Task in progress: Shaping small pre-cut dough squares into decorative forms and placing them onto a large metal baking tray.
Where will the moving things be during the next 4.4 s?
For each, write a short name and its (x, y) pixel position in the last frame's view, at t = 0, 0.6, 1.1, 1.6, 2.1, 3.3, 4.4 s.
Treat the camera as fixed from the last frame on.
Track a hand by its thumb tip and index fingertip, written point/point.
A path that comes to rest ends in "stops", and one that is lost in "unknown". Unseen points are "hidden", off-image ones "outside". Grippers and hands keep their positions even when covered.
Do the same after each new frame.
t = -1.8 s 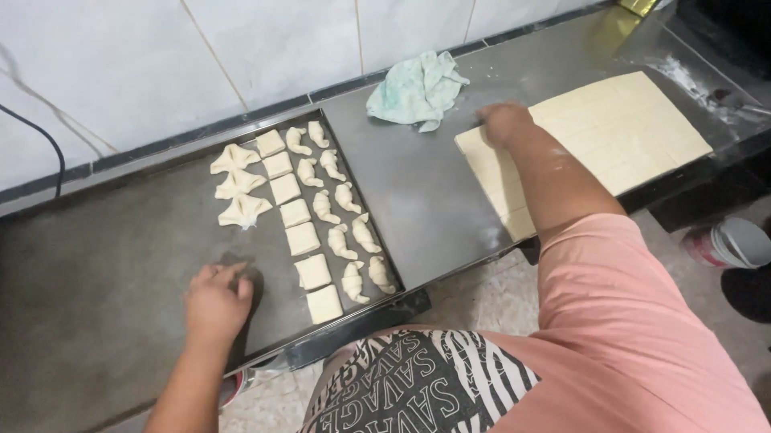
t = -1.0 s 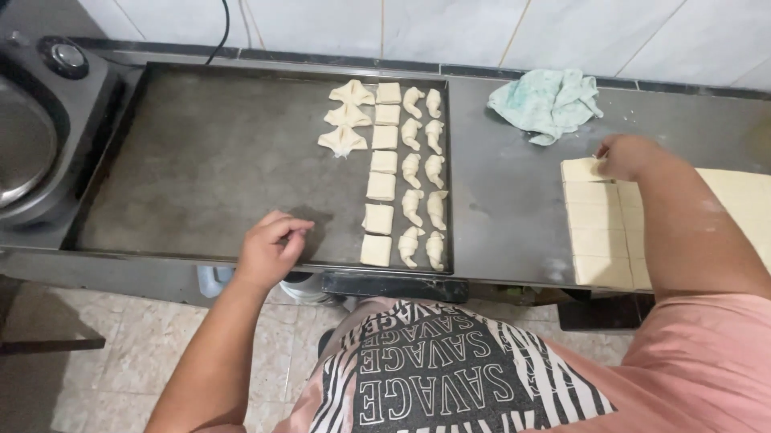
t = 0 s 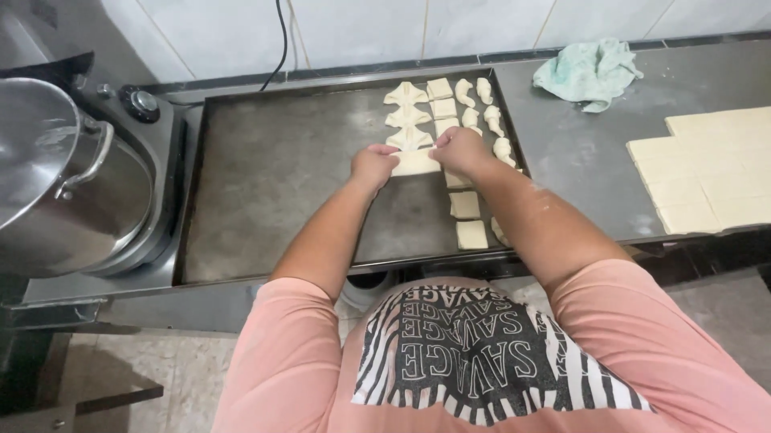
pale dough piece: (653, 148) (653, 148) (653, 148) (653, 148) (653, 148) (650, 138) (406, 181)
left hand: (397, 158)/(394, 151) (397, 156)/(396, 152) (403, 165)/(403, 169) (403, 182)/(404, 169) (402, 187)/(400, 188) (376, 245)/(375, 234) (394, 181)/(382, 177)
right hand: (430, 156)/(437, 149) (426, 152)/(427, 151) (415, 157)/(423, 165) (414, 180)/(414, 182) (414, 191)/(412, 190) (665, 137)/(664, 133) (426, 174)/(429, 168)

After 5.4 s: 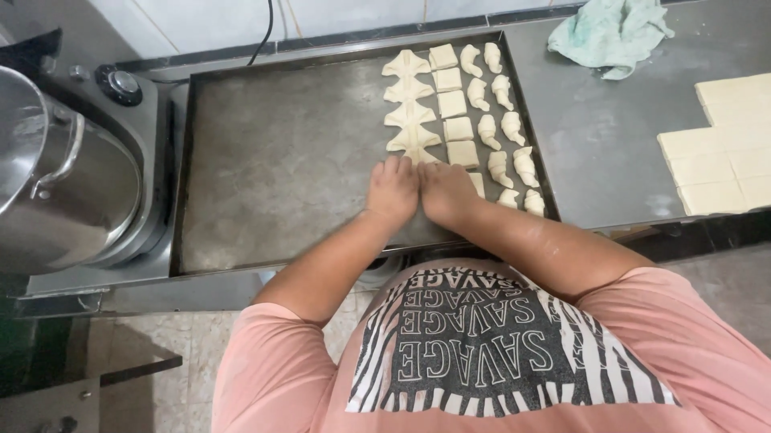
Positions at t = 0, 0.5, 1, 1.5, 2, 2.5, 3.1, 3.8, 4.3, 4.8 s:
pale dough piece: (688, 143) (688, 143) (688, 143) (688, 143) (677, 130) (437, 207) (424, 187) (422, 178) (422, 180) (421, 188)
left hand: (415, 178)/(412, 179) (409, 191)/(406, 193) (405, 219)/(400, 197) (429, 244)/(435, 231) (449, 242)/(457, 227) (424, 207)/(418, 193) (403, 184)/(398, 170) (422, 190)/(420, 194) (424, 210)/(427, 191) (434, 235)/(423, 213)
right hand: (428, 185)/(423, 171) (422, 186)/(419, 193) (534, 160)/(532, 153) (719, 125)/(697, 127) (689, 123)/(689, 114) (461, 211)/(458, 187) (447, 178)/(447, 169) (435, 194)/(443, 195) (430, 210)/(439, 209) (429, 215)/(437, 215)

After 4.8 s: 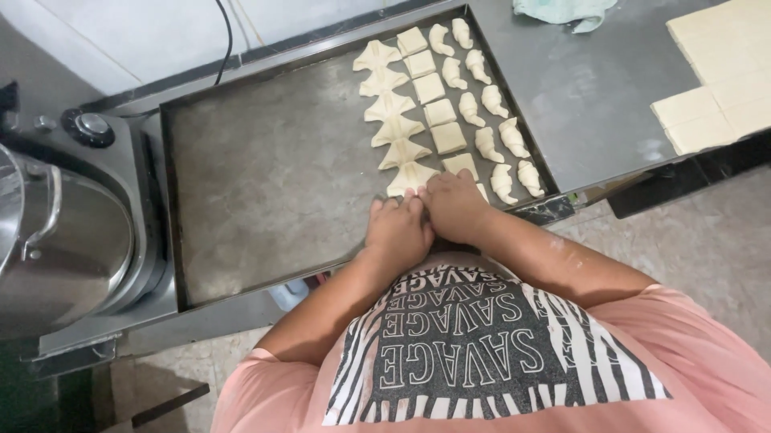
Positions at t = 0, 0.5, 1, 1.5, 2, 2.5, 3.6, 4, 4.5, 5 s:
pale dough piece: (684, 108) (684, 108) (684, 108) (688, 108) (456, 198) (418, 199) (417, 200) (416, 199) (416, 205) (402, 216)
pale dough piece: (700, 135) (700, 135) (700, 135) (700, 135) (700, 135) (700, 135) (700, 135) (700, 135) (700, 135) (681, 145)
left hand: (432, 225)/(418, 205) (440, 239)/(412, 215) (440, 229)/(411, 206) (420, 217)/(410, 206) (441, 216)/(433, 197) (400, 203)/(390, 196) (425, 233)/(417, 210) (436, 240)/(418, 213) (427, 242)/(416, 221) (401, 242)/(402, 233)
right hand: (424, 205)/(432, 204) (550, 134)/(546, 124) (705, 98)/(684, 90) (706, 99)/(710, 90) (477, 190)/(477, 169) (439, 195)/(443, 182) (431, 238)/(435, 213) (432, 244)/(439, 225) (456, 250)/(445, 226) (718, 127)/(680, 123)

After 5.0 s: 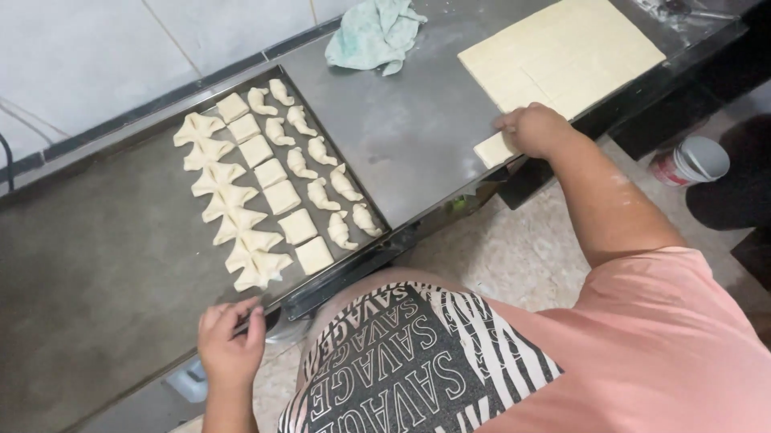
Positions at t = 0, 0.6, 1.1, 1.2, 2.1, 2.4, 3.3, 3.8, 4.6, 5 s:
pale dough piece: (495, 149) (488, 160) (307, 284) (279, 301) (266, 303) (267, 302) (261, 298) (260, 300) (268, 299) (270, 299)
left hand: (256, 310)/(255, 300) (217, 338)/(220, 331) (272, 317)/(261, 281) (261, 310)/(257, 293) (252, 314)/(244, 299) (253, 313)/(246, 299) (269, 326)/(268, 316) (261, 328)/(269, 314) (261, 335)/(258, 310) (266, 328)/(262, 313)
right hand: (517, 128)/(494, 129) (499, 153)/(508, 145) (326, 262)/(315, 249) (294, 278)/(284, 269) (282, 297)/(282, 275) (284, 291)/(280, 280) (282, 306)/(277, 301) (289, 316)/(277, 305) (291, 314)/(290, 305) (288, 314)/(288, 304)

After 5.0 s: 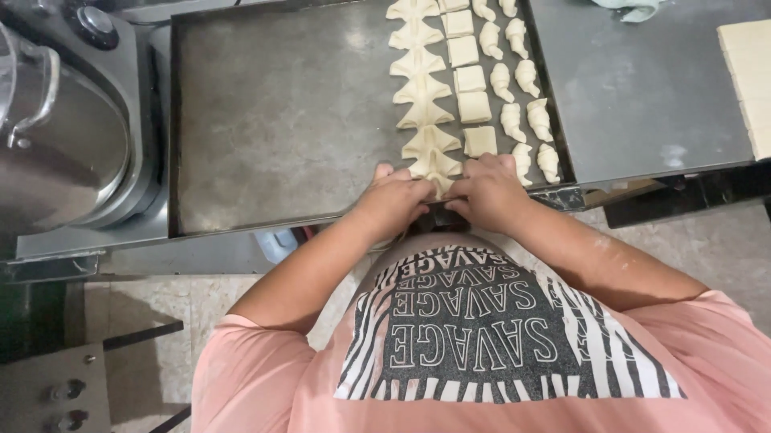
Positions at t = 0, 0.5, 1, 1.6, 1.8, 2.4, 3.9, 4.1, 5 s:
pale dough piece: (438, 185) (433, 187) (436, 183) (438, 188) (431, 189) (430, 199) stops
pale dough piece: (746, 35) (746, 35) (746, 35) (746, 35) (746, 35) (735, 37) (413, 176) (393, 175) (378, 199)
left hand: (425, 209)/(428, 194) (416, 214)/(434, 181) (423, 206)/(433, 176) (417, 205)/(410, 188) (415, 197)/(406, 179) (417, 189)/(397, 178) (387, 194)/(387, 173) (377, 191)/(372, 163) (356, 216)/(363, 208)
right hand: (450, 205)/(453, 197) (450, 205)/(453, 198) (442, 202)/(448, 197) (473, 213)/(464, 197) (601, 124)/(602, 118) outside/(750, 19) (431, 177)/(432, 139) (411, 187)/(412, 143) (391, 201)/(386, 201)

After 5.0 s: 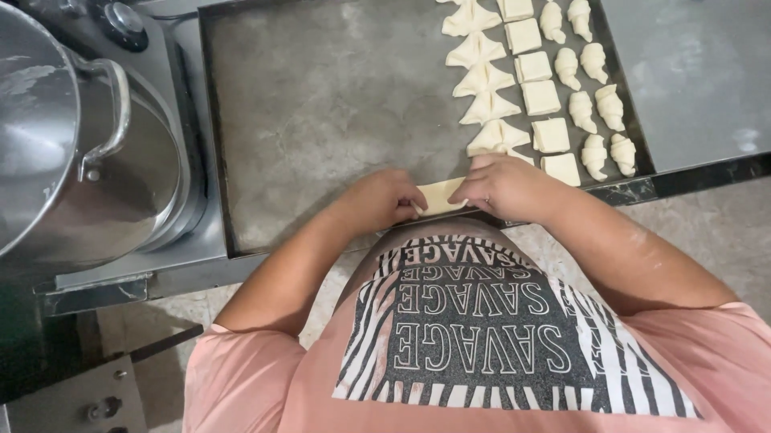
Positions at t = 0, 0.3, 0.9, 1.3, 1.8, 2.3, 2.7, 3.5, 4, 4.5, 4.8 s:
pale dough piece: (441, 197) (440, 201) (438, 200) (438, 200) (436, 201) (436, 197) (439, 201) (405, 192) stops
left hand: (417, 216)/(425, 207) (418, 220)/(419, 211) (421, 213)/(417, 208) (425, 194)/(422, 195) (425, 195)/(425, 191) (427, 188)/(420, 175) (425, 180)/(415, 167) (400, 159)/(399, 152) (468, 206)/(467, 195) (487, 199)/(488, 189) (578, 182)/(576, 158)
right hand: (462, 200)/(457, 201) (465, 208)/(465, 204) (457, 206)/(456, 200) (442, 196)/(443, 187) (441, 192)/(438, 184) (441, 189)/(439, 172) (430, 184)/(430, 168) (692, 154)/(695, 145) outside outside outside

